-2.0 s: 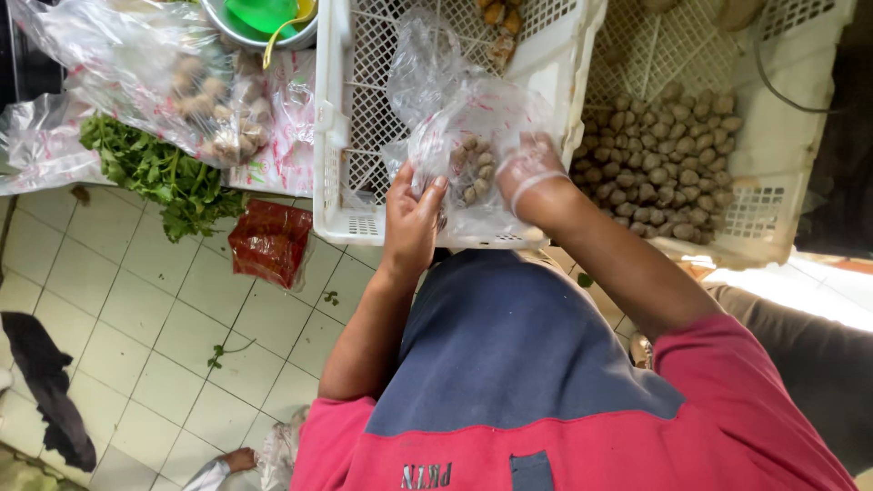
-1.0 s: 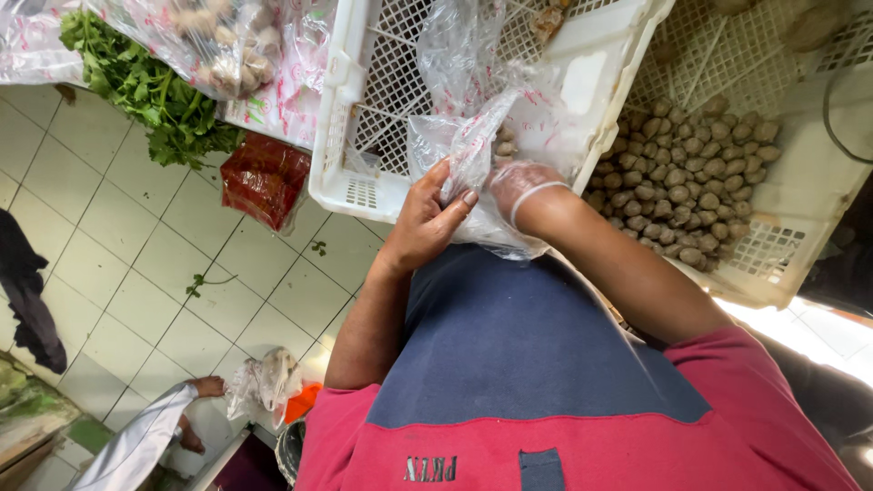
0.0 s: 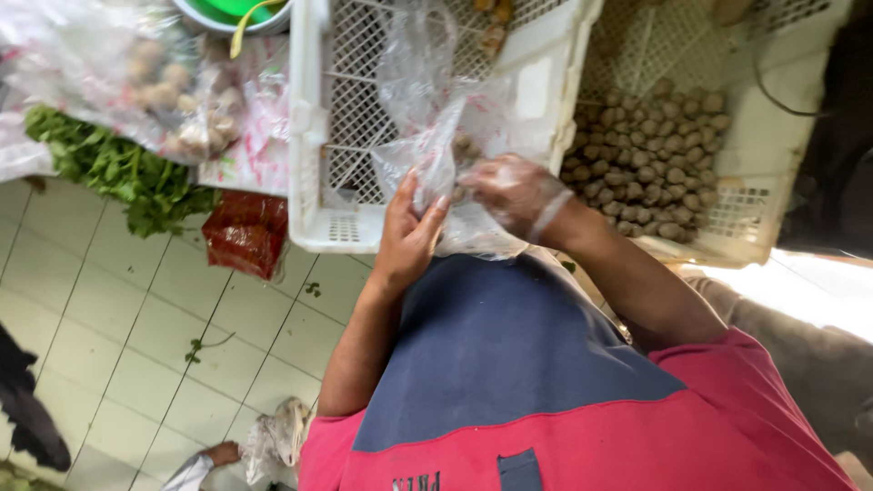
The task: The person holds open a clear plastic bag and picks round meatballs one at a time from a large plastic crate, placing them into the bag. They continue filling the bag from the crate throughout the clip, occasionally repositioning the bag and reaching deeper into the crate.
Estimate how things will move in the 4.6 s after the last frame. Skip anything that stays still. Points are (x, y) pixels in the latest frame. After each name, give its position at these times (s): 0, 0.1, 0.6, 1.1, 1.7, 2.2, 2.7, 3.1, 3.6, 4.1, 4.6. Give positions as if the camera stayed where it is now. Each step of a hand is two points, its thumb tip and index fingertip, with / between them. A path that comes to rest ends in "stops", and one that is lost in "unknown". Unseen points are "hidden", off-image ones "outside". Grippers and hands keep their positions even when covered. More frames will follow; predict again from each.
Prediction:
left hand: (445, 200)/(432, 161) (442, 204)/(430, 165) (440, 193)/(424, 154) (432, 195)/(415, 156) (428, 179)/(424, 156) (424, 184)/(424, 151) (431, 186)/(427, 159) (451, 189)/(434, 170) (443, 186)/(426, 164) stops
right hand: (480, 187)/(472, 176) (556, 145)/(550, 137) (594, 164)/(595, 157) (593, 137)/(587, 119) (627, 172)/(624, 173) (611, 143)/(617, 125) (570, 157)/(566, 140) (608, 127)/(598, 122) (567, 160)/(557, 135) (612, 107)/(599, 97) (576, 139)/(567, 121)

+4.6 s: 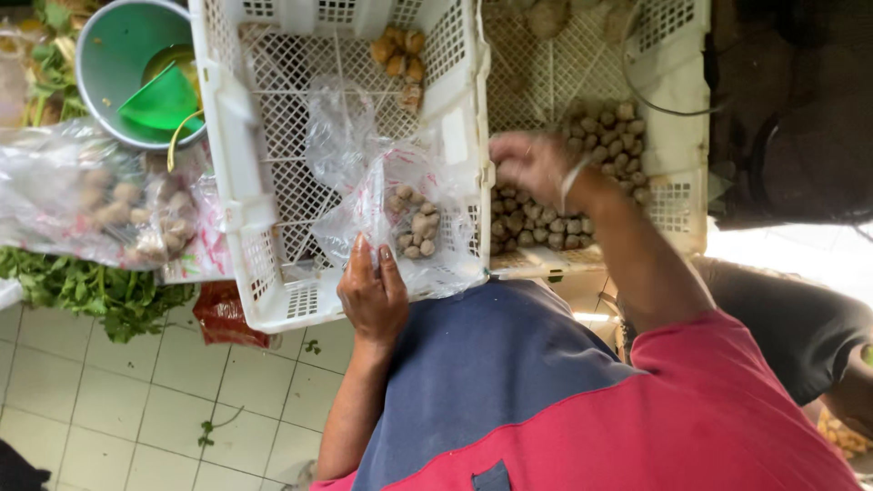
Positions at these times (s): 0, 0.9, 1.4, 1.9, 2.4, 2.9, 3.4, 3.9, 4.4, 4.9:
right hand: (502, 173)/(491, 157) (550, 96)/(550, 73) (573, 121)/(574, 120) (573, 137)/(555, 134) (528, 170)/(517, 149) (571, 153)/(559, 140) (538, 101)/(534, 90) (535, 128)/(520, 112) (524, 163)/(514, 139) (562, 157)/(546, 148)

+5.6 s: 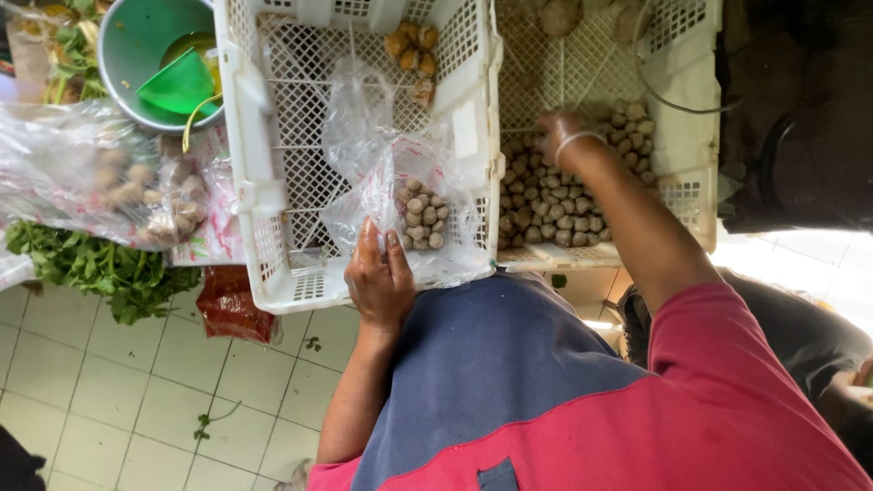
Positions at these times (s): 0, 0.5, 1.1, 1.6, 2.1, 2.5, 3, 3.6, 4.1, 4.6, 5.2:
clear plastic bag with red print: (406, 211) (404, 211) (406, 210) (410, 210) (415, 209) (412, 210) (405, 211) (396, 216) (421, 214) stops
left hand: (391, 234)/(373, 217) (395, 233)/(376, 214) (396, 234)/(379, 214) (394, 236)/(377, 218) (390, 233)/(371, 215) (389, 232)/(370, 217) (374, 220)/(364, 206) (329, 221)/(333, 208) (366, 213)/(372, 208) (385, 242)/(371, 211) (371, 239)/(362, 213)
right hand: (541, 139)/(540, 124) (532, 164)/(527, 150) (534, 150)/(530, 137) (493, 172)/(491, 142) (511, 181)/(535, 141) (564, 138)/(556, 123) (567, 131)/(567, 122) (446, 202)/(416, 181) (483, 221)/(467, 194) (578, 172)/(575, 154) (554, 142)/(544, 124)

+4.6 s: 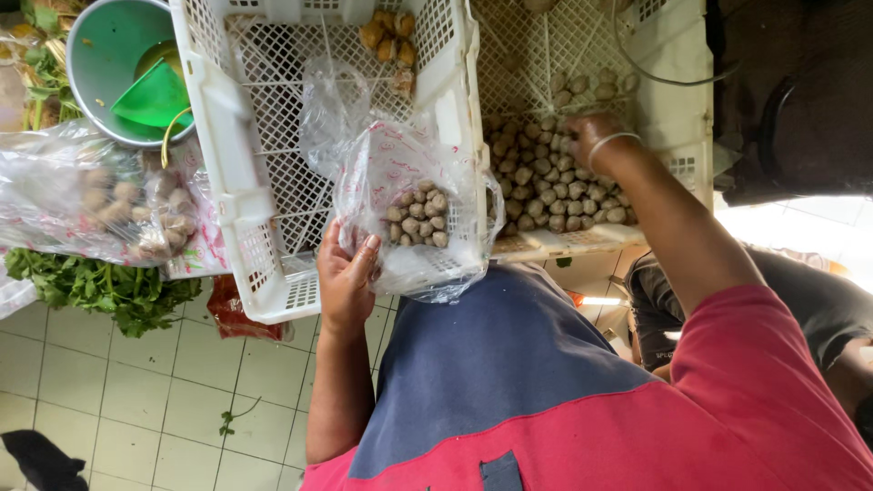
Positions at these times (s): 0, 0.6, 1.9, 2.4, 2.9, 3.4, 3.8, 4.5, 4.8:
left hand: (373, 241)/(357, 210) (359, 239)/(349, 213) (372, 235)/(363, 209) (366, 238)/(356, 209) (368, 235)/(356, 206) (371, 234)/(359, 205) (380, 230)/(369, 201) (387, 231)/(377, 202) (376, 234)/(367, 205)
right hand: (571, 151)/(568, 132) (540, 124)/(529, 105) (526, 81)/(525, 65) (535, 111)/(535, 94) (541, 128)/(535, 112) (497, 187)/(478, 159) (503, 157)/(505, 136) (507, 162)/(510, 149) (500, 174)/(499, 156)

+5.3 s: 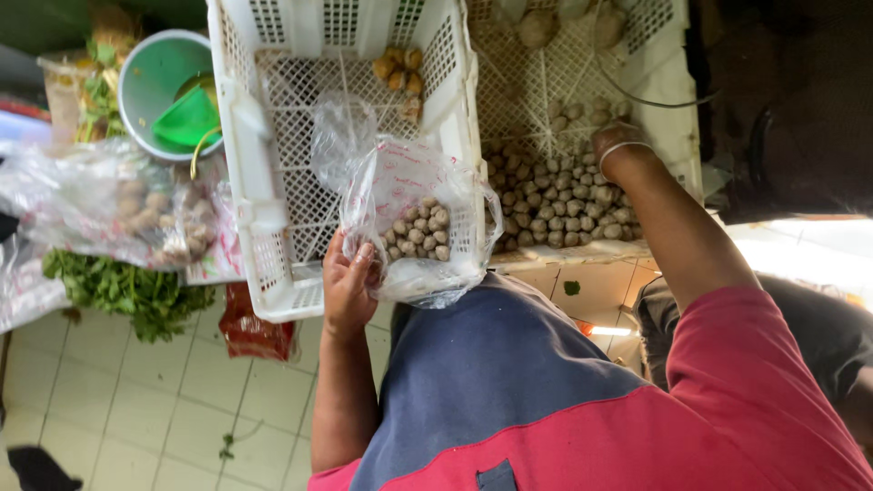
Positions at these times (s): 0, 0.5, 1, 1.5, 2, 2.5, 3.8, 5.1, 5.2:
left hand: (370, 249)/(359, 218) (369, 235)/(358, 209) (379, 241)/(362, 217) (379, 245)/(365, 221) (377, 251)/(365, 226) (373, 253)/(358, 222) (375, 255)/(361, 225) (359, 256)/(343, 229) (359, 256)/(342, 230)
right hand: (610, 162)/(617, 165) (524, 179)/(518, 173) (555, 134)/(555, 122) (505, 149)/(488, 133) (572, 158)/(563, 150) (558, 103)/(561, 77) (512, 165)/(507, 149) (575, 213)/(567, 201) (582, 215)/(557, 200)

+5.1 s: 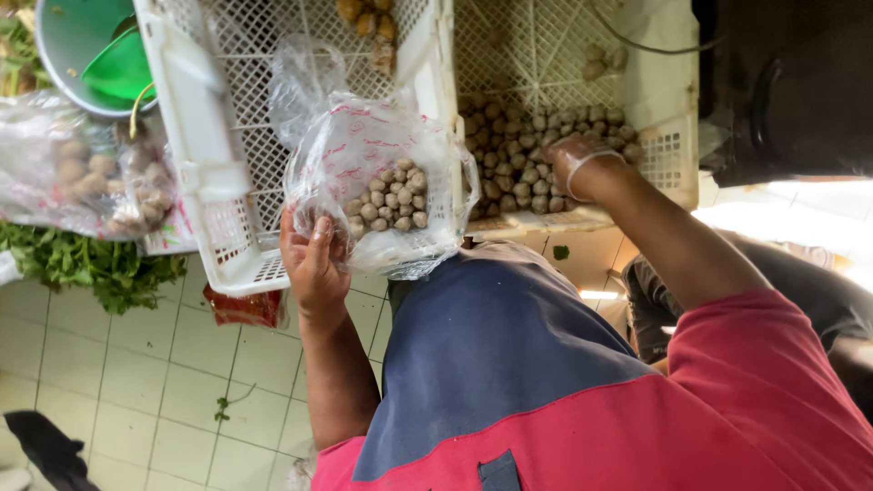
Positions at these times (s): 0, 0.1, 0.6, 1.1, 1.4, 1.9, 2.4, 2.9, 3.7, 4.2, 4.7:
clear plastic bag with red print: (382, 184) (380, 185) (384, 180) (396, 179) (400, 180) (399, 179) (385, 184) (379, 181) (385, 179) stops
left hand: (325, 221)/(307, 191) (326, 222)/(307, 193) (337, 211)/(317, 181) (354, 209)/(337, 177) (358, 208)/(343, 177) (357, 210)/(343, 177) (335, 220)/(319, 182) (329, 215)/(314, 183) (342, 212)/(327, 178) (358, 215)/(338, 193) (359, 215)/(341, 190)
right hand: (563, 172)/(555, 159) (570, 174)/(545, 158) (550, 185)/(553, 166) (498, 144)/(494, 121) (560, 168)/(555, 154) (516, 147)/(515, 136) (525, 181)/(525, 174) (473, 195)/(458, 174) (490, 203)/(467, 173) (557, 170)/(551, 165) (495, 163)/(485, 139)

